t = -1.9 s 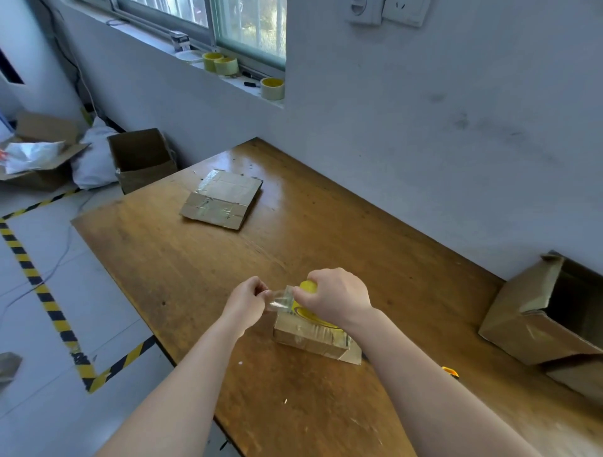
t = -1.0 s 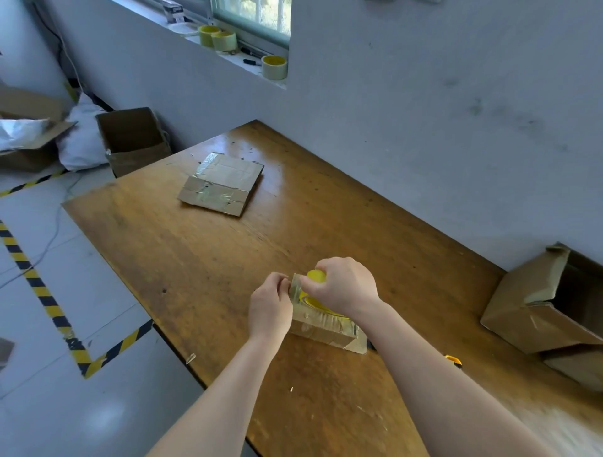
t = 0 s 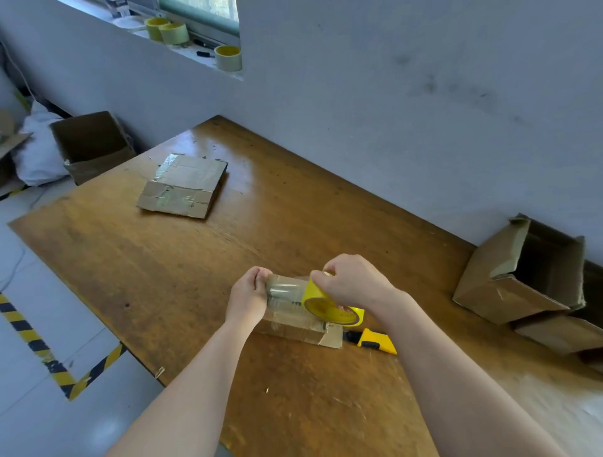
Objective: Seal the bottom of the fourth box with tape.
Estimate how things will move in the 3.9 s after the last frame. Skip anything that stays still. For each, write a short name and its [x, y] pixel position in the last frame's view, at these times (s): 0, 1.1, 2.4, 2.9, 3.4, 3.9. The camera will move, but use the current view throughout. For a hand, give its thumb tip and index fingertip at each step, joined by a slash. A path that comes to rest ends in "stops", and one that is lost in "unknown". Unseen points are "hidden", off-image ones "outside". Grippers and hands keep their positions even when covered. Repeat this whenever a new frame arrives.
small cardboard box: [297, 311] [299, 309] [272, 278] [266, 272] stops
yellow tape roll: [331, 302] [343, 321] [295, 349] [287, 341] stops
left hand: [262, 268]/[273, 279] [292, 287]/[265, 262] [282, 298]/[269, 250] [269, 291]/[251, 258] [278, 312]/[274, 314] [280, 314]/[273, 311]
right hand: [313, 269]/[326, 290] [321, 295]/[342, 309] [280, 311]/[286, 328] [277, 314]/[282, 316] [299, 317]/[290, 331] [362, 334]/[357, 324]

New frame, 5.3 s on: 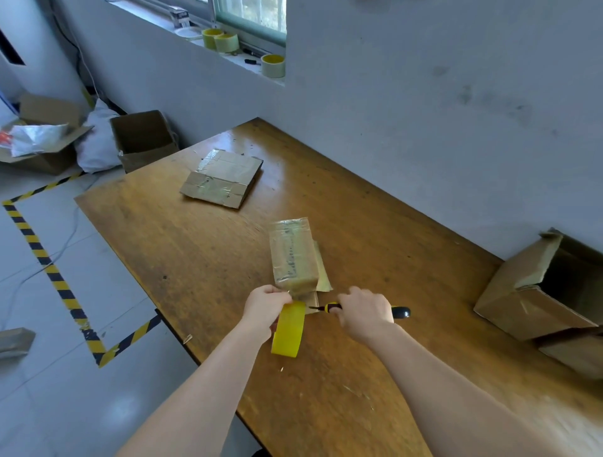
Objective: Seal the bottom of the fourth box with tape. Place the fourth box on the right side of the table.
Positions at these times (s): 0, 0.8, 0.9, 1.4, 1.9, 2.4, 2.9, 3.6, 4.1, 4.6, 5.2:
small cardboard box: [296, 257] [296, 253] [298, 251] [297, 261] [296, 260] [299, 260] [292, 252] [330, 247] [341, 249] [403, 257] [463, 267]
yellow tape roll: [288, 329] [286, 334] [284, 339] [271, 331] [278, 339] stops
yellow and black utility knife: [363, 310] [370, 326] stops
left hand: [292, 298]/[289, 299] [288, 295]/[290, 292] [291, 301]/[293, 299] [302, 341]/[306, 325] [289, 286]/[268, 247] [293, 282]/[280, 245] [289, 269]/[264, 235] [317, 264]/[315, 243] [322, 257]/[327, 264] [376, 238]/[375, 244] [457, 243]/[455, 236]
right hand: [332, 303]/[344, 303] [290, 289]/[294, 269] [291, 288]/[296, 272] [306, 282]/[295, 254] [305, 285]/[305, 258] [302, 289]/[311, 253] [331, 270]/[342, 249] [340, 251]/[340, 254] [344, 262]/[351, 249] [416, 259]/[426, 257] [496, 261]/[496, 260]

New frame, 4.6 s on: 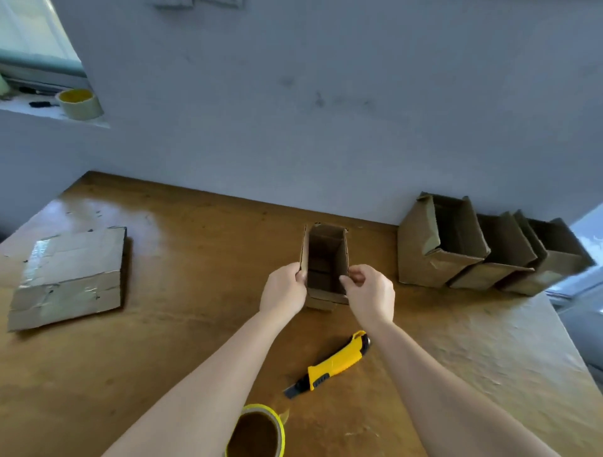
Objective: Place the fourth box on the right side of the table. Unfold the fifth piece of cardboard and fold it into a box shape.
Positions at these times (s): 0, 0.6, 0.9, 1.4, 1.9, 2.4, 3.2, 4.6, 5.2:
small cardboard box: [325, 264] [369, 247] [371, 242] [369, 227] [374, 239] stops
small foldable cardboard box: [70, 277] [70, 277] [70, 277] [70, 277] [70, 277] [70, 277] [87, 291] [285, 286] [267, 310]
left hand: [301, 269]/[302, 273] [367, 237]/[360, 229] [374, 234]/[367, 228] [327, 247]/[320, 235] [177, 298]/[177, 290] [35, 311]/[44, 300] [43, 298]/[34, 296] [297, 297]/[275, 286] [231, 287]/[209, 279]
right hand: [346, 273]/[352, 265] [401, 240]/[399, 237] [398, 241]/[396, 234] [377, 246]/[380, 230] [256, 276]/[252, 255] [123, 286]/[127, 268] [108, 275]/[136, 264] [298, 284]/[303, 278] [291, 301]/[284, 290]

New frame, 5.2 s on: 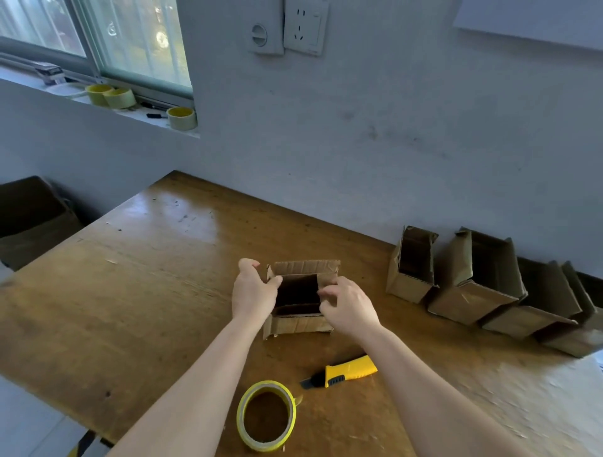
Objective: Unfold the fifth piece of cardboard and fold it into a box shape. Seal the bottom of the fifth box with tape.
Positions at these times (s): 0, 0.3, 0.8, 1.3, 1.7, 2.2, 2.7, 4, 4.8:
small foldable cardboard box: [301, 298] [306, 291] [303, 297] [299, 301] [301, 294] [310, 324] [310, 324] [310, 324] [296, 318]
yellow tape roll: [266, 416] [266, 416] [266, 416] [266, 416] [300, 350] [298, 305] [300, 296] stops
left hand: [275, 273]/[259, 264] [301, 296]/[291, 283] [280, 282]/[282, 269] [271, 369]/[275, 360] [288, 330]/[294, 329] [279, 295]/[280, 293] [278, 278]/[290, 285] [245, 300]/[250, 302] [263, 310]/[252, 318]
right hand: [323, 297]/[318, 288] [308, 296]/[314, 283] [324, 284]/[315, 259] [313, 284]/[309, 270] [313, 289]/[311, 274] [313, 270]/[311, 296] [289, 278]/[297, 289] [298, 287]/[315, 297] [297, 286]/[311, 295]

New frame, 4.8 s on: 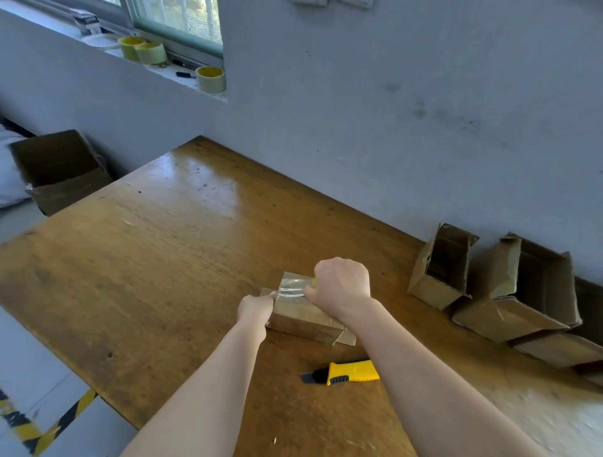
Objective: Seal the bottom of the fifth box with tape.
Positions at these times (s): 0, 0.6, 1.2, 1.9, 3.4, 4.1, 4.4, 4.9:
small foldable cardboard box: [304, 313] [313, 318] [325, 314] [326, 310] [280, 287] [280, 284] [282, 285] [274, 291]
yellow tape roll: [316, 285] [329, 288] [344, 293] [367, 311] [296, 342] [300, 347] [301, 349] [306, 352]
left hand: [272, 294]/[260, 300] [285, 272]/[289, 293] [283, 275]/[285, 286] [284, 275]/[280, 282] [279, 285]/[273, 261] [289, 307]/[273, 259] [293, 308]/[269, 256] [285, 324]/[282, 327]
right hand: [310, 276]/[324, 288] [310, 275]/[326, 288] [325, 276]/[355, 298] [346, 287]/[368, 301] [284, 322]/[279, 335] [285, 328]/[288, 327] [282, 335]/[288, 331] [305, 341]/[299, 335]

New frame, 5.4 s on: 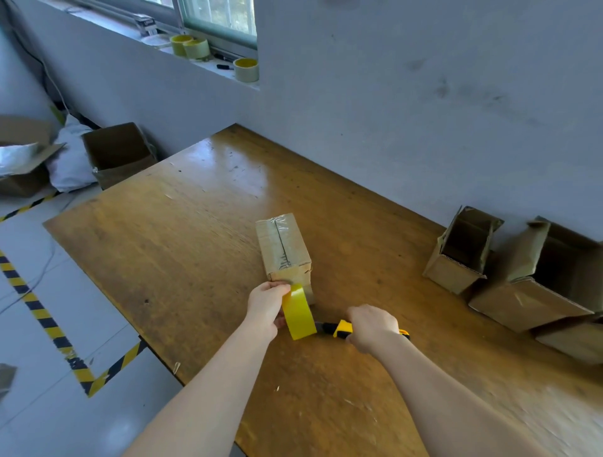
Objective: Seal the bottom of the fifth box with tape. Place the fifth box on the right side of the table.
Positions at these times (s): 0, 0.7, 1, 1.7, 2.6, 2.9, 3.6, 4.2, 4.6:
small foldable cardboard box: [285, 252] [285, 252] [285, 252] [285, 252] [279, 252] [278, 254] [282, 254] [277, 248] [282, 238]
yellow tape roll: [298, 312] [283, 317] [282, 319] [271, 324] [259, 325] [248, 322] [250, 331] stops
yellow and black utility knife: [363, 332] [337, 291] [331, 286] [344, 325] [316, 326] stops
left hand: [289, 285]/[288, 282] [278, 286]/[279, 284] [281, 287]/[278, 285] [278, 291]/[278, 291] [269, 293]/[273, 294] [280, 334]/[281, 305] [278, 281]/[272, 240] [274, 270]/[265, 233] [268, 257]/[256, 232]
right hand: [351, 333]/[351, 320] [302, 276]/[314, 286] [296, 276]/[317, 288] [317, 315]/[333, 305] [276, 281]/[277, 257] [282, 280]/[279, 247] [284, 283]/[292, 250] [305, 270]/[315, 242] [313, 249]/[306, 258]

